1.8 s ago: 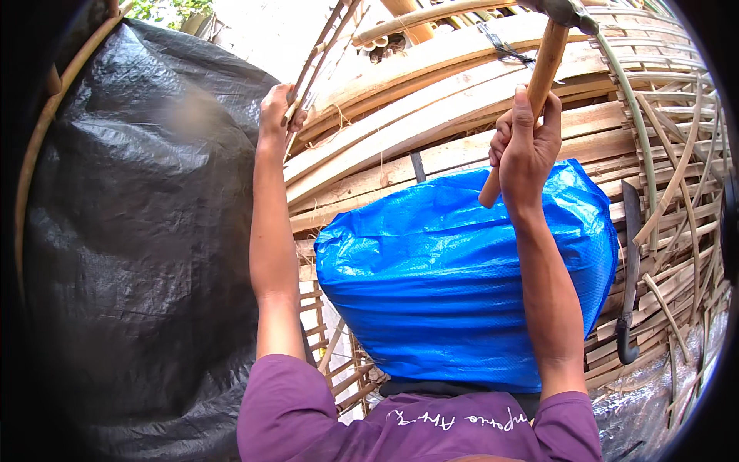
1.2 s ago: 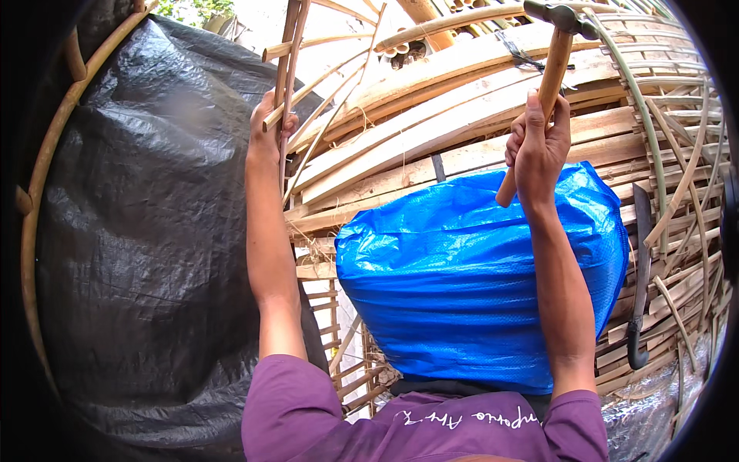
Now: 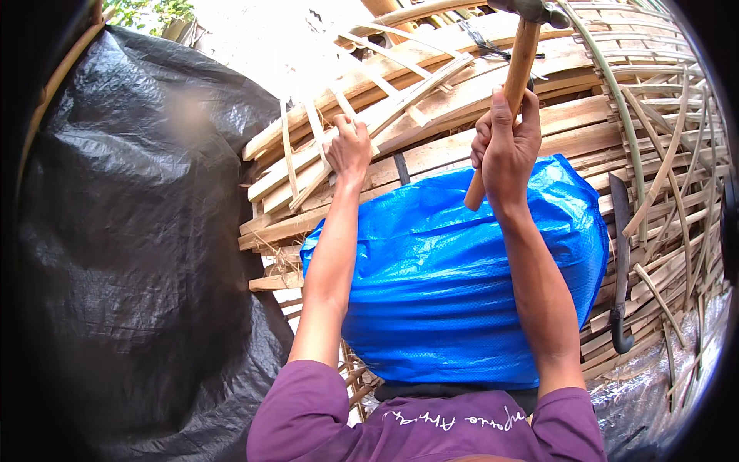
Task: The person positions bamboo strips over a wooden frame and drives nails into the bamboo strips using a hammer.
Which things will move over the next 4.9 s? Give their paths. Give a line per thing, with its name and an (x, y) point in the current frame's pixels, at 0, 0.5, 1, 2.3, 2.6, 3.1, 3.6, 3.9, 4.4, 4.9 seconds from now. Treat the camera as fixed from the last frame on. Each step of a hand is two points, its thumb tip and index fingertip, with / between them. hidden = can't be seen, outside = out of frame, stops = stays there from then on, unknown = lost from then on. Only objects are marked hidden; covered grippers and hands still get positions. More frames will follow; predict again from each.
wooden-handled hammer: (521, 69) (523, 72) (525, 68) (505, 57) (509, 86) (489, 92) stops
bamboo strip lattice panel: (367, 102) (367, 106) (364, 104) (355, 103) (357, 101) (342, 102) (346, 110) stops
left hand: (356, 119)/(345, 120) (372, 128)/(358, 121) (386, 132)/(375, 122) (361, 123)/(356, 119) (362, 128)/(358, 124) (324, 120)/(322, 112) (316, 114)/(315, 110) stops
right hand: (498, 92)/(495, 96) (493, 91)/(490, 99) (492, 94)/(491, 101) (488, 90)/(497, 77) (507, 113)/(515, 91) (655, 247)/(665, 236) (617, 416)/(615, 418) (612, 433)/(602, 435) (605, 434)/(599, 435) (589, 427)/(597, 425)

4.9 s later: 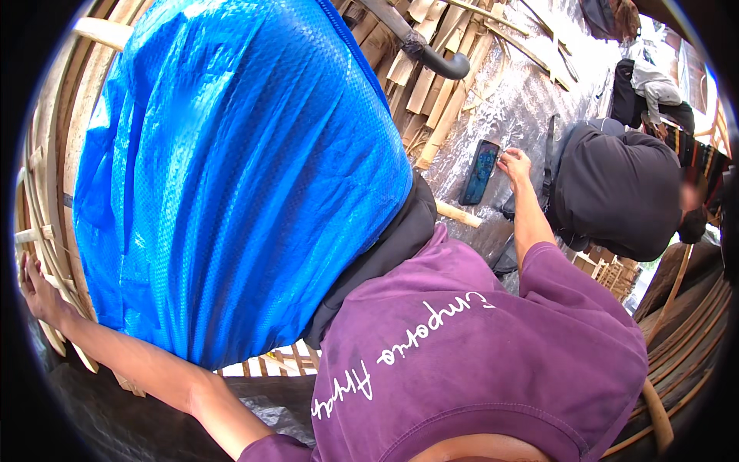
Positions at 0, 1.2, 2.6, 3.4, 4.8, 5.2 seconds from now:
wooden-handled hammer: (100, 31) (100, 31) outside (60, 99) (59, 172) (57, 179)
right hand: (500, 155)/(505, 148) (523, 137)/(523, 138) (127, 28)/outside (49, 131)/(69, 110) (56, 208)/(60, 188) (55, 215)/(58, 196)

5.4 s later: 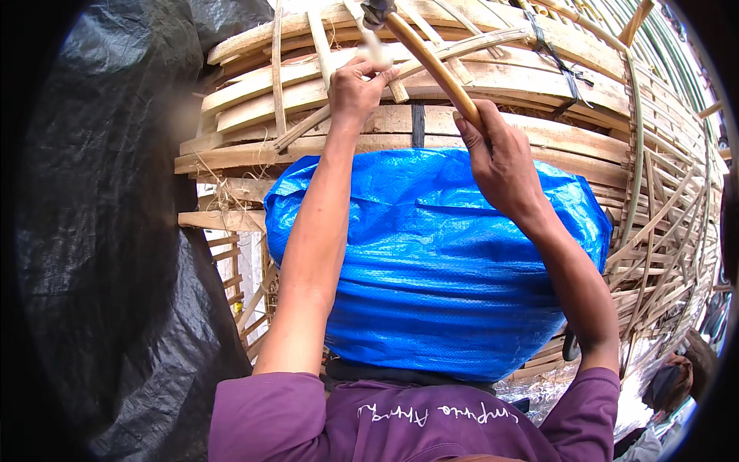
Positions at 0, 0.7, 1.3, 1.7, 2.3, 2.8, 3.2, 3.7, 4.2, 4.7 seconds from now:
wooden-handled hammer: (430, 62) (430, 66) (429, 56) (438, 54) (425, 61) (430, 90) (430, 72) (428, 83) (422, 65) (432, 91)

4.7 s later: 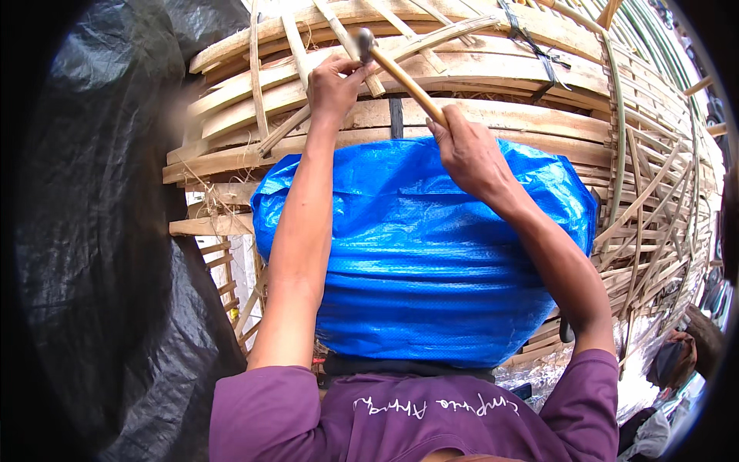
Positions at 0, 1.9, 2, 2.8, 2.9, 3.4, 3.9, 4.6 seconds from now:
wooden-handled hammer: (406, 82) (424, 69) (422, 68) (422, 68) (421, 68) (421, 68) (416, 70) (409, 78)
left hand: (371, 68)/(362, 68) (353, 56)/(349, 49) (353, 55)/(349, 49) (365, 60)/(360, 55) (365, 59)/(359, 55) (366, 58)/(361, 53) (369, 60)/(362, 57) (371, 62)/(364, 61)

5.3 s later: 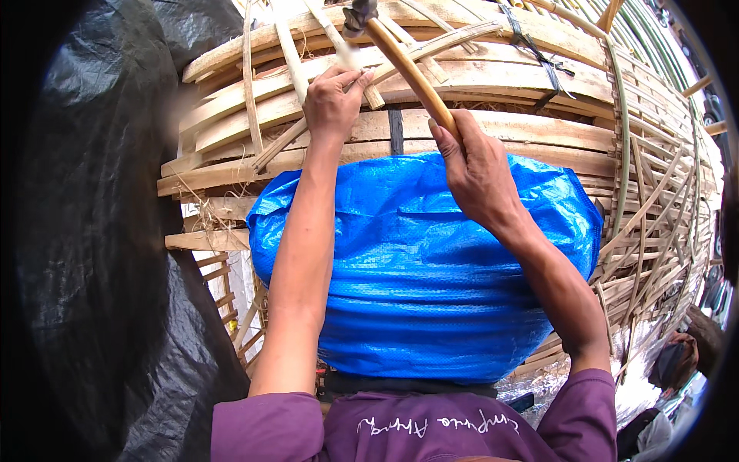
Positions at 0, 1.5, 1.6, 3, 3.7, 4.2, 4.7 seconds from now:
wooden-handled hammer: (410, 72) (415, 62) (406, 86) (419, 71) (414, 78) (421, 80) (420, 74)
left hand: (370, 76)/(363, 75) (372, 74)/(364, 72) (372, 75)/(363, 73) (370, 73)/(361, 73) (342, 77)/(330, 67) (326, 86)/(316, 86) (330, 75)/(324, 83)
right hand: (434, 133)/(444, 134) (437, 124)/(449, 128) (435, 131)/(448, 134) (433, 123)/(447, 127) (441, 127)/(451, 132) (445, 127)/(455, 130) (447, 124)/(457, 129)

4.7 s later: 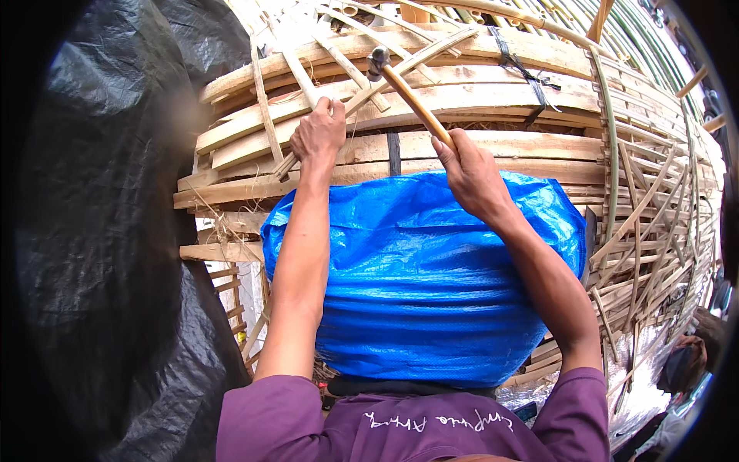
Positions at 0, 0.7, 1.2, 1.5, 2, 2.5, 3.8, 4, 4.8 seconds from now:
wooden-handled hammer: (413, 99) (417, 55) (412, 81) (423, 79) (404, 92) (393, 98) (414, 74) (396, 98) (406, 81)
left hand: (335, 100)/(331, 108) (343, 100)/(336, 106) (342, 103)/(333, 106) (360, 95)/(338, 74) (367, 86)/(362, 84) stops
right hand: (437, 144)/(448, 148) (440, 106)/(452, 115) (438, 117)/(450, 125) (446, 117)/(457, 128) (426, 128)/(435, 129) (421, 129)/(432, 133) (427, 114)/(438, 121) (421, 129)/(432, 134) (423, 120)/(434, 128)

